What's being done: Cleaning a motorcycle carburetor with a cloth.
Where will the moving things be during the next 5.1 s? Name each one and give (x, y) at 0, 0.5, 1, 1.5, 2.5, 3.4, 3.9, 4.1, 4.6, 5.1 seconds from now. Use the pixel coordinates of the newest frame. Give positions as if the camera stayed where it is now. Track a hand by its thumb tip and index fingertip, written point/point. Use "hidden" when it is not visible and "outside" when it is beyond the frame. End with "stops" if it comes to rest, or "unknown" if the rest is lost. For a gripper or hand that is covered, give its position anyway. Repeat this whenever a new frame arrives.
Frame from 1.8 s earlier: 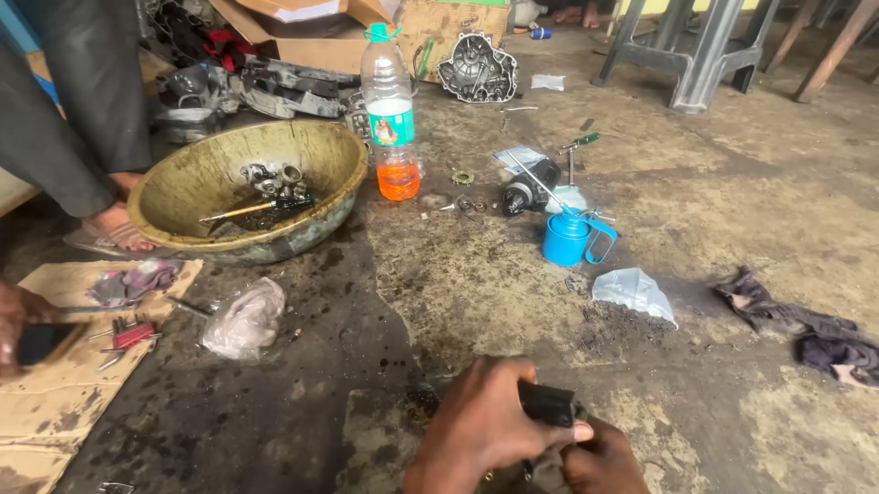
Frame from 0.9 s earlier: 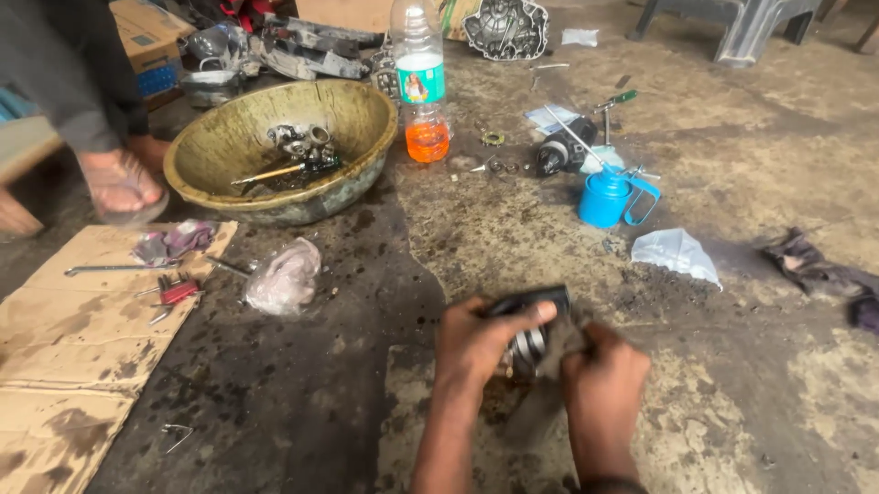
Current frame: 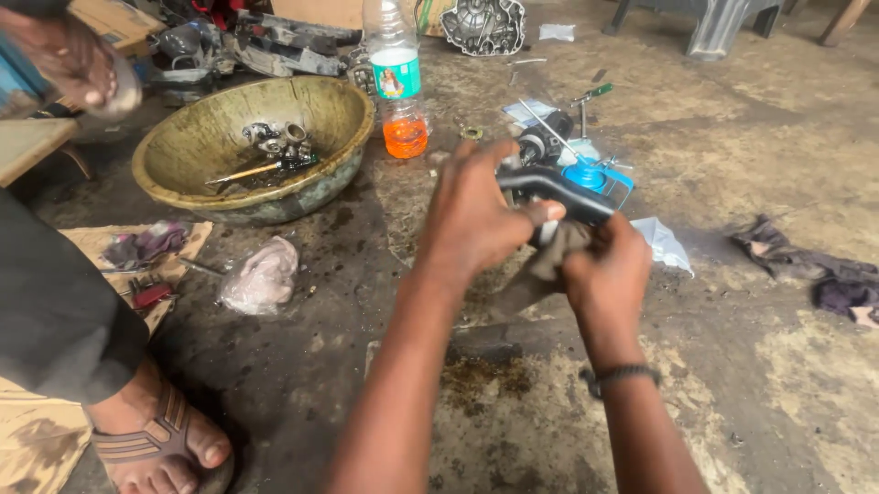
metal carburetor intake with black hose: (552, 206) (612, 195) (557, 195) (247, 175) outside (337, 71) (364, 82) (373, 97) (410, 96) (125, 176)
grey-brown cloth rag: (545, 268) (618, 255) (549, 293) (438, 172) outside (454, 96) (417, 143) (427, 179) (459, 155) (257, 222)
left hand: (550, 215)/(511, 148) (620, 205)/(568, 135) (559, 199)/(500, 109) (247, 166)/(196, 143) outside (345, 36)/(335, 24) (377, 52)/(359, 61) (388, 70)/(379, 77) (418, 62)/(397, 70) (117, 129)/(112, 129)
right hand: (569, 243)/(568, 212) (657, 212)/(653, 211) (569, 210)/(563, 183) (451, 152)/(431, 165) outside (464, 72)/(434, 45) (448, 155)/(430, 121) (501, 156)/(477, 140) (459, 177)/(450, 96) (267, 183)/(267, 147)

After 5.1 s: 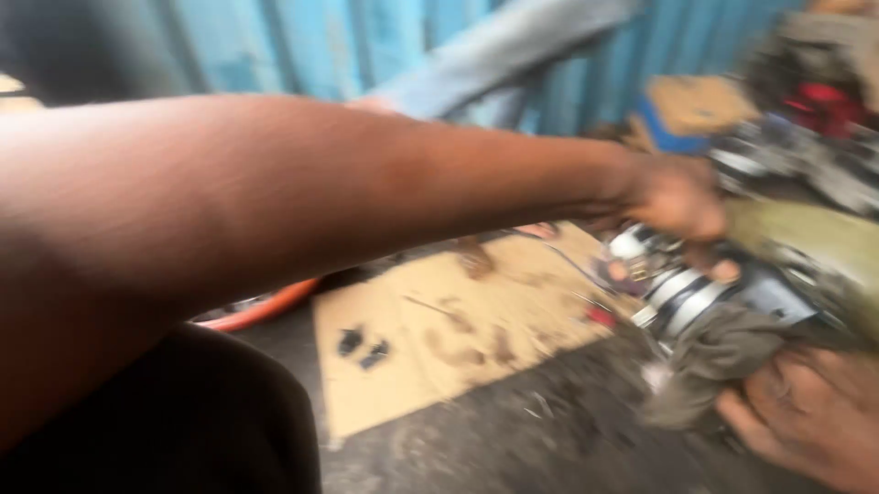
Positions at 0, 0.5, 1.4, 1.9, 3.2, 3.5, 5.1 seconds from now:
metal carburetor intake with black hose: (687, 285) (409, 209) (276, 171) (205, 171) (270, 168) (279, 188) (318, 175)
grey-brown cloth rag: (714, 364) (409, 272) (419, 180) (319, 110) (359, 213) (387, 225) hidden
left hand: (726, 264)/(707, 249) (424, 174)/(413, 182) (261, 149)/(270, 154) (177, 148)/(200, 154) (264, 150)/(270, 154) (273, 170)/(276, 173) (322, 188)/(310, 116)
right hand: (766, 351)/(791, 318) (438, 250)/(437, 223) (413, 145)/(434, 165) (345, 7)/(337, 53) (373, 192)/(360, 186) (382, 208)/(374, 211) unknown

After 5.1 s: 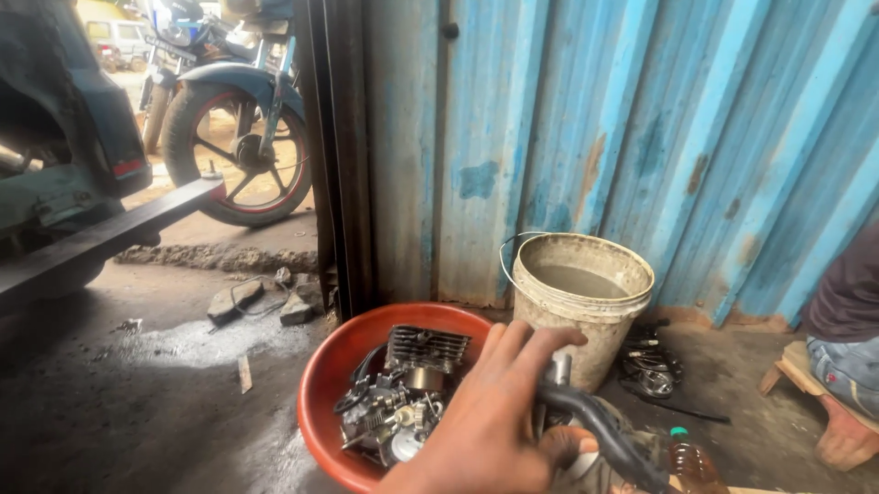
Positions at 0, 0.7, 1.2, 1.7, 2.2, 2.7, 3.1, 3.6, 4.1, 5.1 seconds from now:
metal carburetor intake with black hose: (584, 432) (491, 367) (520, 402) (553, 442) (563, 439) (583, 400) (538, 382) (528, 390) (495, 387) (521, 426)
grey-brown cloth rag: hidden (660, 422) (645, 412) (625, 397) (601, 380) (646, 360) (592, 349) (608, 363) (643, 391) (587, 432)
left hand: (585, 451)/(584, 341) (471, 348)/(473, 295) (494, 367)/(517, 325) (533, 414)/(541, 384) (558, 446)/(576, 379) (467, 317)/(511, 380) (516, 329)/(543, 330) (515, 341)/(516, 346) (490, 334)/(516, 333) (533, 389)/(531, 397)

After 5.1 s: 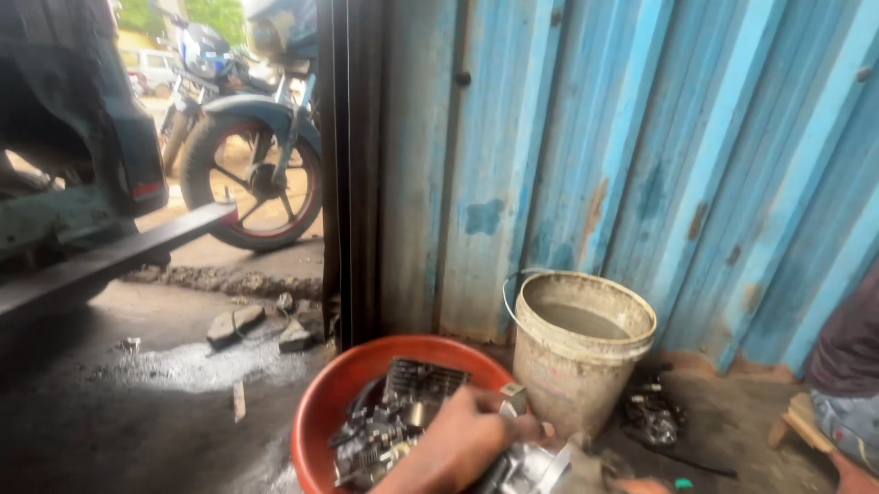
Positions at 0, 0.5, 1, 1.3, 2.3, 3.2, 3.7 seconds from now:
metal carburetor intake with black hose: (529, 464) (492, 417) (499, 427) (499, 428) (553, 433) (551, 457) (552, 462)
grey-brown cloth rag: (593, 473) (617, 449) (611, 454) (608, 457) (603, 444) (600, 468) (589, 435)
left hand: (541, 426)/(538, 434) (491, 376)/(508, 383) (501, 380)/(516, 400) (500, 382)/(509, 401) (557, 388)/(552, 403) (544, 390)/(556, 452) (518, 397)/(510, 481)
right hand: outside/(566, 484) (653, 468)/(619, 444) unknown

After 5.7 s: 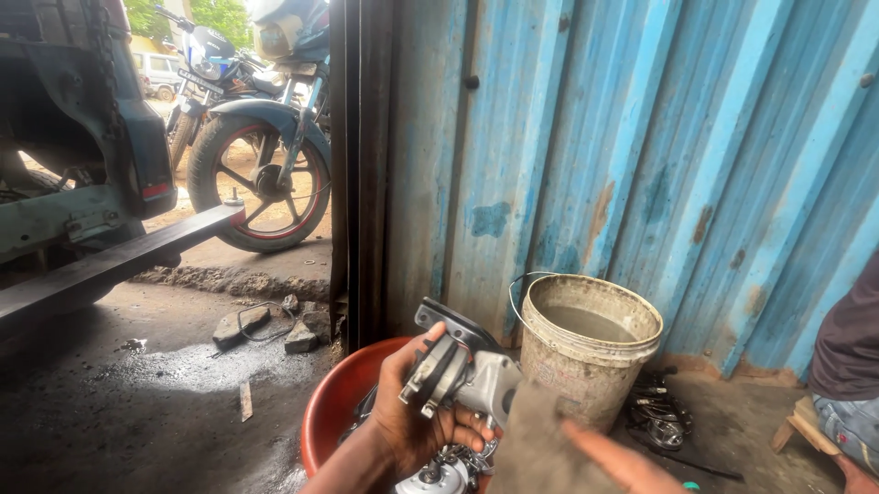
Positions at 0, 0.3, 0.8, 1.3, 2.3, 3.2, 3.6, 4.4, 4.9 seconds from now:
metal carburetor intake with black hose: (464, 370) (479, 382) (526, 384) (517, 429) (459, 419) (464, 399) (428, 420) (450, 434) (445, 436)
grey-brown cloth rag: (536, 446) (533, 444) (548, 480) (556, 484) (506, 479) (518, 479) (535, 471) (548, 493) outside
left hand: (431, 323)/(497, 377) (457, 331)/(506, 392) (519, 337)/(536, 392) (500, 367)/(518, 442) (481, 406)/(459, 375) (488, 386)/(465, 373) (439, 408)/(434, 403) (462, 419)/(460, 405) (458, 419)/(455, 404)
right hand: (588, 483)/(575, 461) (576, 459)/(569, 401) (582, 457)/(571, 428) (549, 482)/(545, 439) outside/(494, 458) (542, 486)/(535, 428) (564, 484)/(555, 420) (565, 492)/(558, 453) (540, 468)/(553, 465)

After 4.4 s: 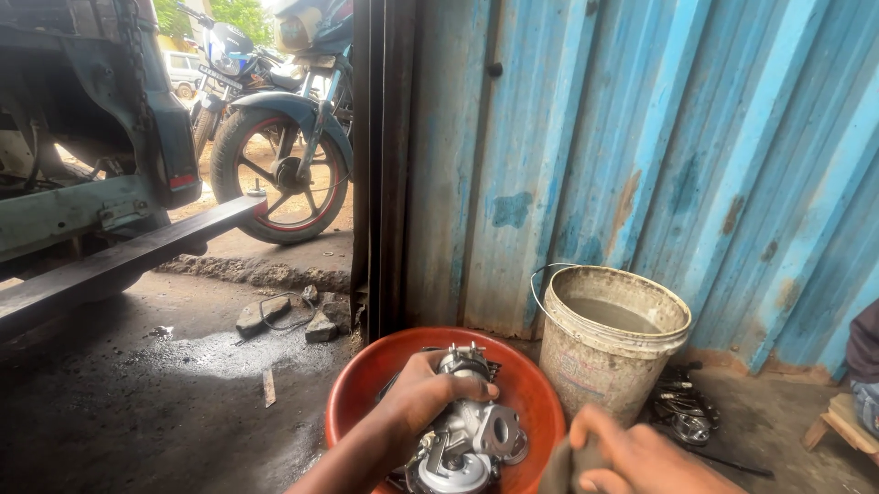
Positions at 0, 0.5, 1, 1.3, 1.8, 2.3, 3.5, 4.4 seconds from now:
metal carburetor intake with black hose: (477, 409) (472, 411) (475, 414) (479, 411) (496, 417) (521, 422) (493, 417) (448, 428)
grey-brown cloth rag: (570, 469) (566, 472) (571, 455) (527, 459) (536, 489) (527, 493) (575, 468) (596, 464)
left hand: (489, 395)/(485, 382) (486, 394)/(481, 381) (489, 397)/(490, 392) (501, 398)/(499, 395) (514, 408)/(510, 398) (537, 415)/(513, 367) (500, 393)/(514, 379) (452, 427)/(440, 427)
right hand: (587, 469)/(580, 431) (563, 445)/(575, 442) (585, 412)/(597, 427) (546, 427)/(535, 422) (555, 453)/(562, 450) (550, 457)/(537, 426) (591, 473)/(594, 448) (610, 442)/(619, 425)

